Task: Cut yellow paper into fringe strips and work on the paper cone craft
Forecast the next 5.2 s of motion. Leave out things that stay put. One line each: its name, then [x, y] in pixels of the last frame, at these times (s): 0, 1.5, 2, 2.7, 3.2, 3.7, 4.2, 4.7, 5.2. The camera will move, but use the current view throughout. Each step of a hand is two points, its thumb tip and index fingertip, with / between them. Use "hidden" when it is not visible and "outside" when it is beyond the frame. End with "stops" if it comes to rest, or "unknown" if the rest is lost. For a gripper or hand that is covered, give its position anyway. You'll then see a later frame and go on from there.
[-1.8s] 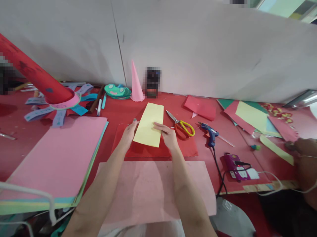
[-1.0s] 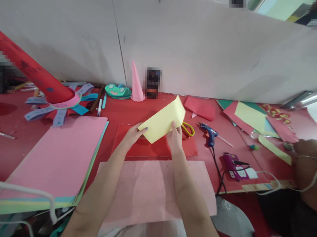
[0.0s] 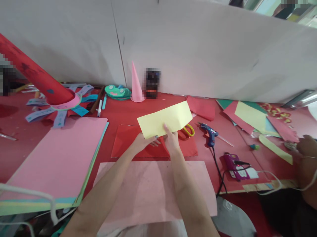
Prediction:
long yellow paper sheet: [165, 120] [158, 122] [157, 122] [166, 121] [158, 114] [149, 112] [152, 116] stops
scissors with yellow and red handles: [186, 131] [186, 131] [186, 131] [186, 131] [181, 125] [176, 126] [173, 129] [172, 127] [175, 124]
left hand: [157, 136]/[158, 138] [137, 125]/[139, 127] [136, 125]/[138, 126] [142, 125]/[143, 125] [136, 123]/[136, 127] [132, 121]/[135, 124] [134, 123]/[137, 126] [134, 123]/[137, 127] [132, 123]/[135, 125]
right hand: [164, 125]/[166, 118] [175, 119]/[171, 123] [175, 121]/[171, 127] [182, 121]/[178, 126] [186, 123]/[183, 121] [178, 134]/[181, 125] [171, 136]/[174, 126] [166, 135]/[173, 124] [171, 128]/[177, 119]

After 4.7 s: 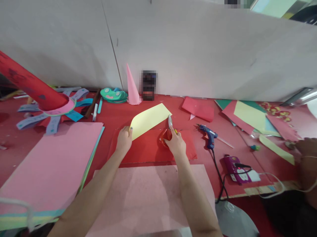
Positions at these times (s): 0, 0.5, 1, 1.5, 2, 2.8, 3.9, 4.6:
long yellow paper sheet: [150, 120] [149, 118] [138, 113] [148, 121] [153, 103] [141, 78] [176, 119] [176, 120]
scissors with yellow and red handles: [170, 130] [172, 127] [158, 132] [155, 134] [155, 137] [147, 142] [187, 134] [188, 135]
left hand: [131, 128]/[134, 131] [129, 127]/[132, 129] [127, 123]/[127, 124] [131, 126]/[131, 125] [135, 113]/[133, 110] [120, 105]/[116, 98] [153, 124]/[152, 121] [155, 132]/[152, 132]
right hand: [165, 138]/[171, 127] [169, 132]/[175, 122] [152, 136]/[152, 131] [148, 137]/[149, 133] [148, 139]/[146, 135] [142, 147]/[146, 138] [175, 131]/[179, 134] [176, 130]/[181, 133]

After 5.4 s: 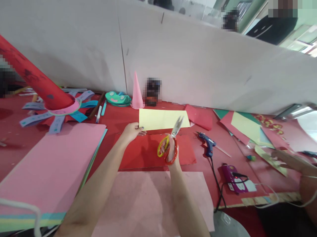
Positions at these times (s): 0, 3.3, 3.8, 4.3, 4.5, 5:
long yellow paper sheet: [163, 119] [157, 115] [153, 115] [153, 116] [154, 118] [155, 118]
scissors with yellow and red handles: [171, 138] [156, 143] stops
left hand: [144, 128]/[144, 128] [149, 125]/[149, 124] [144, 119]/[143, 122] stops
right hand: [170, 135]/[165, 135] [151, 145]/[150, 145] unknown

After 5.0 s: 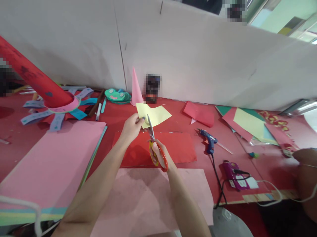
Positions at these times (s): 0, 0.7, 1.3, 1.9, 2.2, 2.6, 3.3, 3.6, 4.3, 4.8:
long yellow paper sheet: [154, 115] [155, 116] [155, 115] [155, 116] [153, 117] [157, 121] [159, 120] [159, 120] [161, 122] [162, 121]

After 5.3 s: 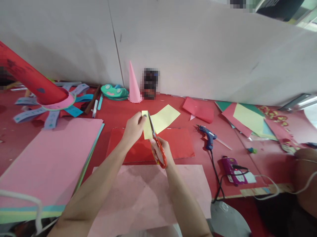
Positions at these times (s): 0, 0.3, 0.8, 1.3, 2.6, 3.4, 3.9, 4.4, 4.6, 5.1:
long yellow paper sheet: [163, 118] [163, 118] [163, 118] [163, 118] [163, 118] [163, 119] [161, 118] [164, 117] [165, 125] [167, 127]
scissors with yellow and red handles: [156, 138] [154, 138] [152, 139] [148, 141] [149, 141] [166, 135] stops
small yellow paper strip: [147, 126] [138, 119] [126, 119] [121, 113] stops
left hand: [145, 117]/[140, 123] [137, 112]/[134, 118] [127, 114]/[125, 117] [120, 114]/[117, 113] [124, 120]/[127, 117] [154, 129]/[152, 129] [152, 133]/[159, 129] [148, 126]/[155, 125] [147, 128]/[154, 129] [140, 123]/[146, 120]
right hand: [150, 138]/[151, 143] [153, 137]/[149, 143] [153, 138]/[145, 143] [148, 140]/[141, 145] [148, 140]/[141, 145] [166, 131]/[158, 134] [164, 132]/[160, 133] unknown

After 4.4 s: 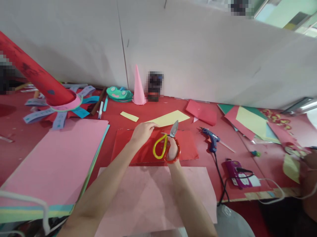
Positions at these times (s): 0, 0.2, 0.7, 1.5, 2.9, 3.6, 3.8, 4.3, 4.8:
long yellow paper sheet: [168, 119] [169, 127] [171, 129] [171, 127] [165, 112] [163, 93] [166, 92] [165, 89] [178, 100]
scissors with yellow and red handles: [171, 138] [171, 139] [171, 139] [172, 139] [166, 138] [159, 139] [155, 141] [156, 142] [159, 140]
left hand: [153, 127]/[159, 126] [152, 129]/[159, 130] [145, 124]/[151, 121] [154, 129]/[154, 129] [145, 118]/[145, 121] [138, 108]/[137, 110] [137, 107]/[135, 110] [140, 108]/[137, 112] [149, 113]/[146, 118]

